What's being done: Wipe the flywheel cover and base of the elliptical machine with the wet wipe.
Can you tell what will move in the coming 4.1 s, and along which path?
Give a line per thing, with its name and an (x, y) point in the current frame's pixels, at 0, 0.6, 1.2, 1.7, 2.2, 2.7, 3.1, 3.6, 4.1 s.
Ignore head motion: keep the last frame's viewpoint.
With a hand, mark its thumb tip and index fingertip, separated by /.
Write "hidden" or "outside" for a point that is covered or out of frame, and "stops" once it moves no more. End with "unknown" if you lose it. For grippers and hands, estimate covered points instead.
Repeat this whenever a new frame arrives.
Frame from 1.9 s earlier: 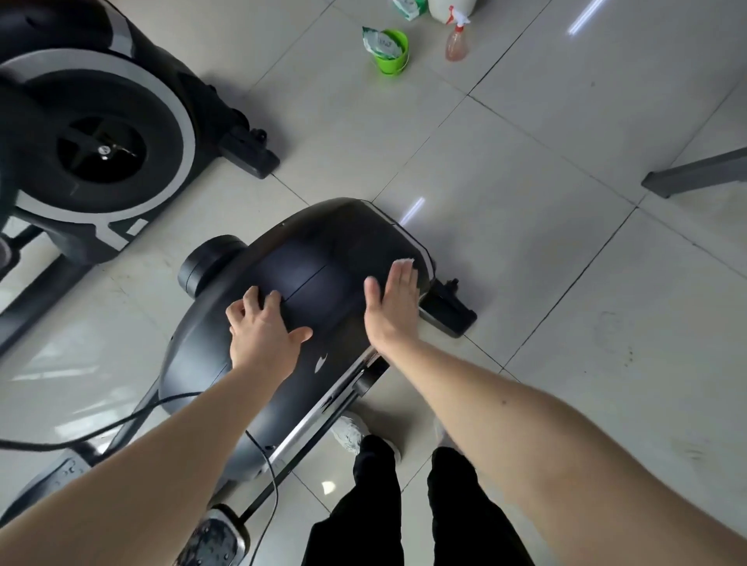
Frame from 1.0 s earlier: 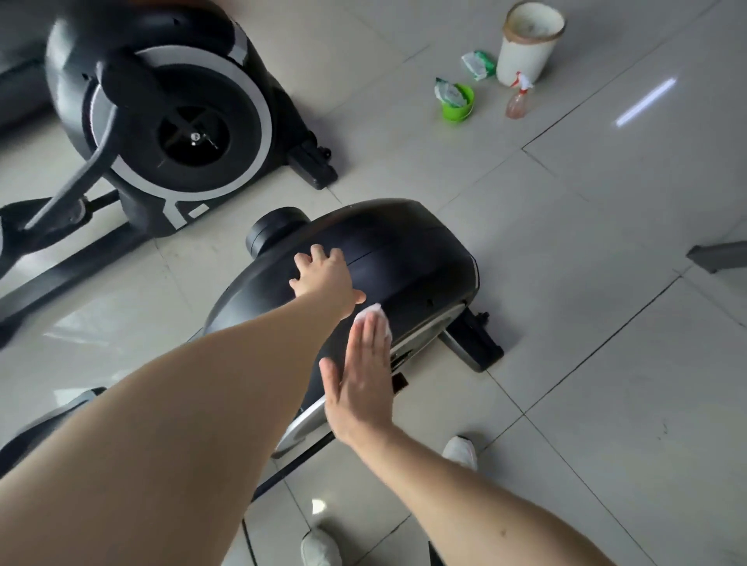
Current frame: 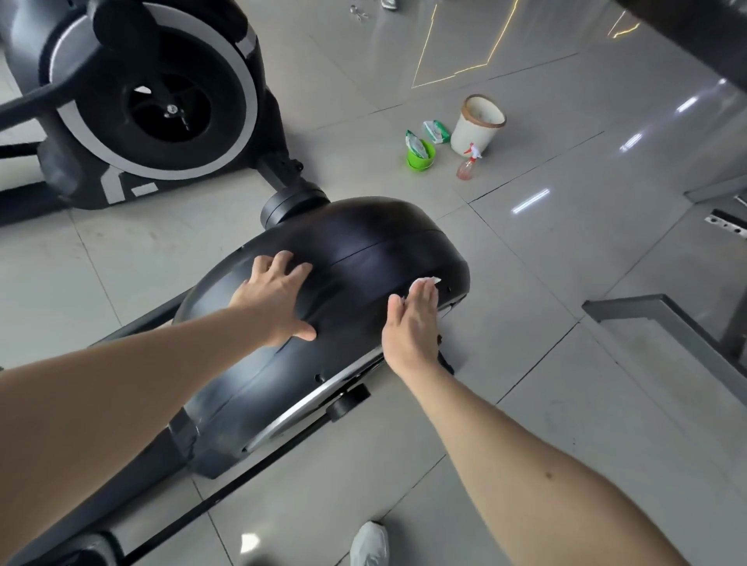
white wet wipe: (430, 281) (411, 294) (406, 286) (397, 305) (391, 297) (420, 275) (378, 279) (322, 272) (288, 285)
left hand: (314, 334)/(307, 261) (313, 331)/(305, 259) (314, 333)/(306, 261) (312, 333)/(305, 260) (311, 332)/(306, 259) (310, 333)/(306, 261) (316, 330)/(307, 258) (210, 328)/(209, 292) (177, 346)/(178, 327)
right hand: (398, 299)/(423, 283) (423, 290)/(418, 285) (411, 286)/(408, 284) (399, 310)/(393, 309) (394, 295)/(389, 304) (421, 274)/(414, 274) (384, 284)/(382, 296) (341, 287)/(327, 282) (315, 299)/(291, 296)

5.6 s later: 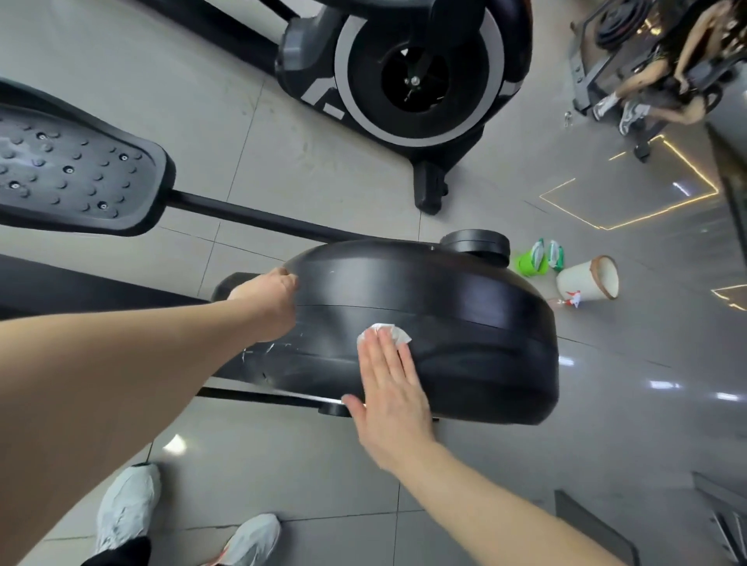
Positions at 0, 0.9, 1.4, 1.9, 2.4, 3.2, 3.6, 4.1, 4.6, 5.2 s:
white wet wipe: (386, 334) (424, 333) (469, 353) (407, 349) (332, 350) (328, 331) (379, 334) (371, 322) (325, 328) (294, 358)
left hand: (281, 302)/(292, 287) (308, 301)/(317, 280) (359, 315)/(369, 296) (308, 321)/(332, 305) (288, 333)/(308, 315) (292, 321)/(309, 314) (289, 339)/(306, 318) (287, 330)/(301, 320) (274, 311)/(286, 299) (282, 330)/(292, 328)
right hand: (349, 391)/(368, 338) (391, 381)/(413, 337) (424, 386)/(451, 353) (410, 390)/(404, 351) (342, 375)/(339, 346) (337, 339)/(334, 334) (386, 350)/(387, 338) (338, 327)/(384, 313) (290, 346)/(329, 323) (271, 384)/(290, 356)

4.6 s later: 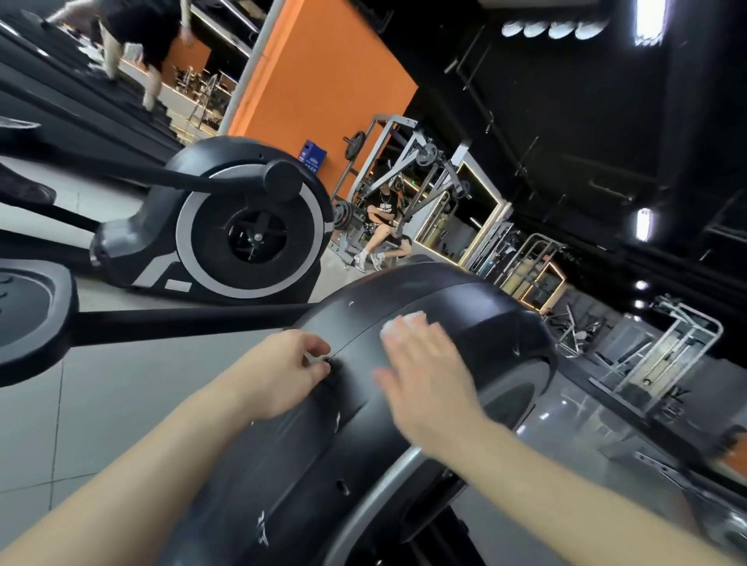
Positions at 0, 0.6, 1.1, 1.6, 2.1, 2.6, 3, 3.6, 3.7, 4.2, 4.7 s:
white wet wipe: (403, 322) (392, 378) (353, 435) (322, 424) (311, 442) (306, 454) (318, 430) (305, 452) (339, 395) (356, 381) (318, 441)
left hand: (324, 359)/(325, 347) (352, 366)/(360, 361) (335, 366)/(338, 357) (276, 405)/(270, 416) (277, 409)/(269, 422) (275, 399)/(272, 410) (266, 407)/(261, 416) (258, 406)/(255, 419) (256, 405)/(253, 421) (266, 404)/(258, 417) (318, 425)/(319, 428)
right hand: (378, 370)/(393, 332) (381, 447)/(384, 384) (339, 523)/(346, 444) (308, 489)/(318, 420) (310, 515)/(307, 445) (334, 454)/(315, 457) (340, 438)/(322, 433) (321, 453)/(311, 450) (350, 384)/(343, 385) (375, 377)/(363, 378) (329, 426)/(325, 427)

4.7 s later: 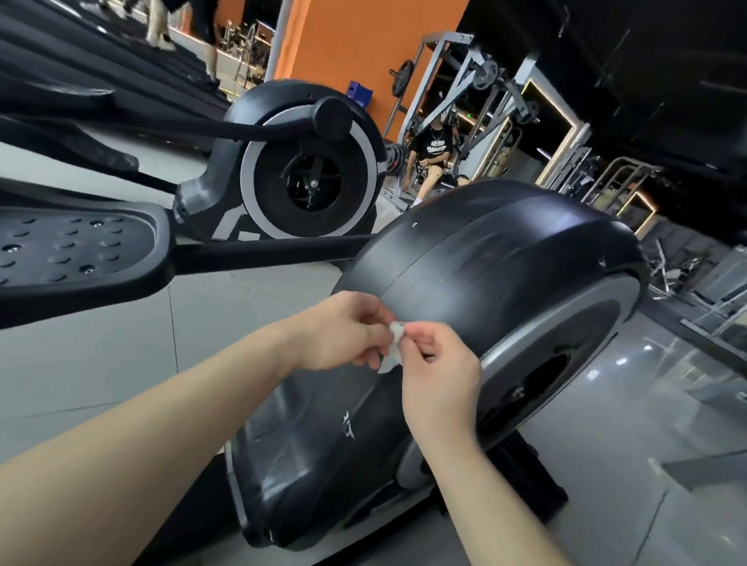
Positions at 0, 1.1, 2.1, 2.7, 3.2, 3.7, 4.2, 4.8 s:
white wet wipe: (393, 347) (412, 331) (415, 333) (426, 335) (416, 326) (391, 325) (353, 353) (340, 409)
left hand: (393, 333)/(394, 336) (412, 315)/(401, 336) (417, 311)/(408, 331) (433, 312)/(414, 337) (413, 326)/(418, 336) (387, 318)/(379, 340) (351, 339)/(346, 363) (334, 397)/(330, 406)
right hand: (403, 333)/(399, 333) (488, 342)/(478, 327) (488, 341)/(475, 325) (487, 342)/(474, 329) (490, 340)/(479, 325) (473, 337)/(462, 323) (466, 339)/(453, 327) (401, 433)/(385, 428)

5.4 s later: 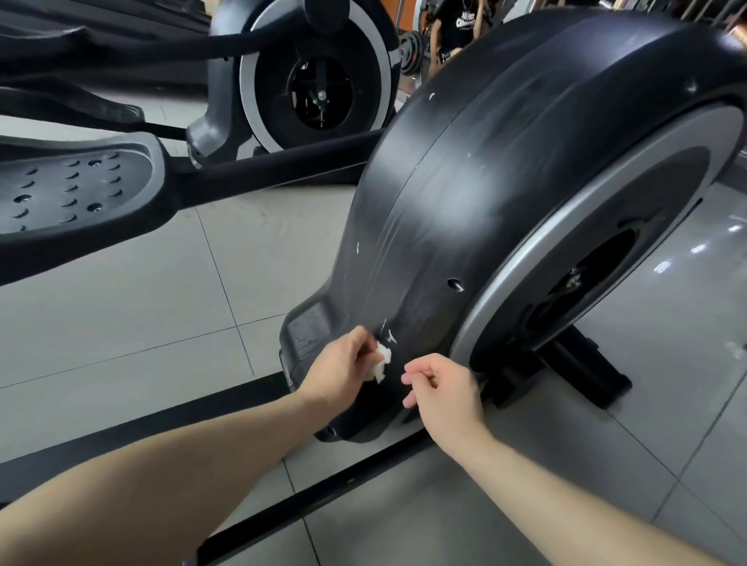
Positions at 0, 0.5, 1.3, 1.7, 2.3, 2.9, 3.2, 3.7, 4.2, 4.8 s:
white wet wipe: (381, 361) (392, 339) (386, 374) (407, 321) (402, 313) (442, 322) (455, 293) (370, 401) (389, 383) (357, 366)
left hand: (377, 348)/(370, 352) (385, 333)/(380, 334) (381, 363)/(372, 366) (401, 315)/(386, 320) (397, 306)/(383, 312) (439, 308)/(422, 314) (445, 284)/(427, 292) (371, 387)/(356, 394) (390, 372)/(375, 374) (353, 357)/(348, 358)
right hand: (423, 379)/(404, 375) (421, 378)/(404, 372) (434, 384)/(423, 377) (438, 383)/(422, 378) (436, 379)/(421, 377) (434, 374)/(422, 376) (437, 375)/(425, 376) (435, 393)/(420, 388) (424, 401)/(407, 397) (424, 403)/(409, 401)

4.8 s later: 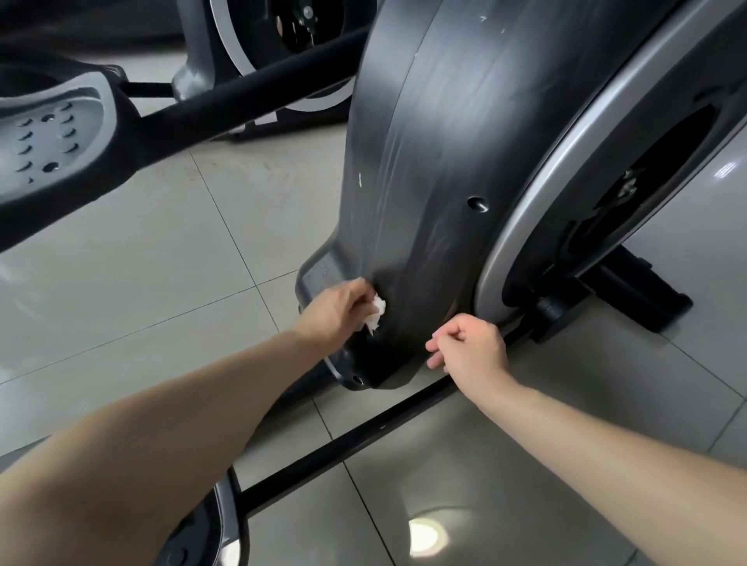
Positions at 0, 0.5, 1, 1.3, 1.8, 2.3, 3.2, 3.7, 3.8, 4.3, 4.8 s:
white wet wipe: (376, 313) (378, 371) (331, 326) (333, 355) (314, 299) (327, 315) (324, 276) (323, 255) (321, 255) (368, 193) (359, 128)
left hand: (371, 304)/(365, 306) (375, 373)/(375, 367) (327, 324)/(324, 323) (336, 336)/(332, 337) (277, 334)/(286, 332) (273, 331)/(280, 332) (255, 321)/(267, 316) (280, 313)/(287, 308) (275, 313)/(287, 307) (291, 296)/(301, 290) (315, 271)/(326, 271)
right hand: (451, 345)/(434, 344) (446, 345)/(433, 347) (426, 361)/(407, 359) (356, 339)/(352, 338) (331, 300)/(319, 302) (327, 369)/(333, 333) (309, 338)/(315, 281) (294, 313)/(312, 261) (304, 317)/(316, 262) (359, 277)/(356, 226) (360, 178)/(363, 130)

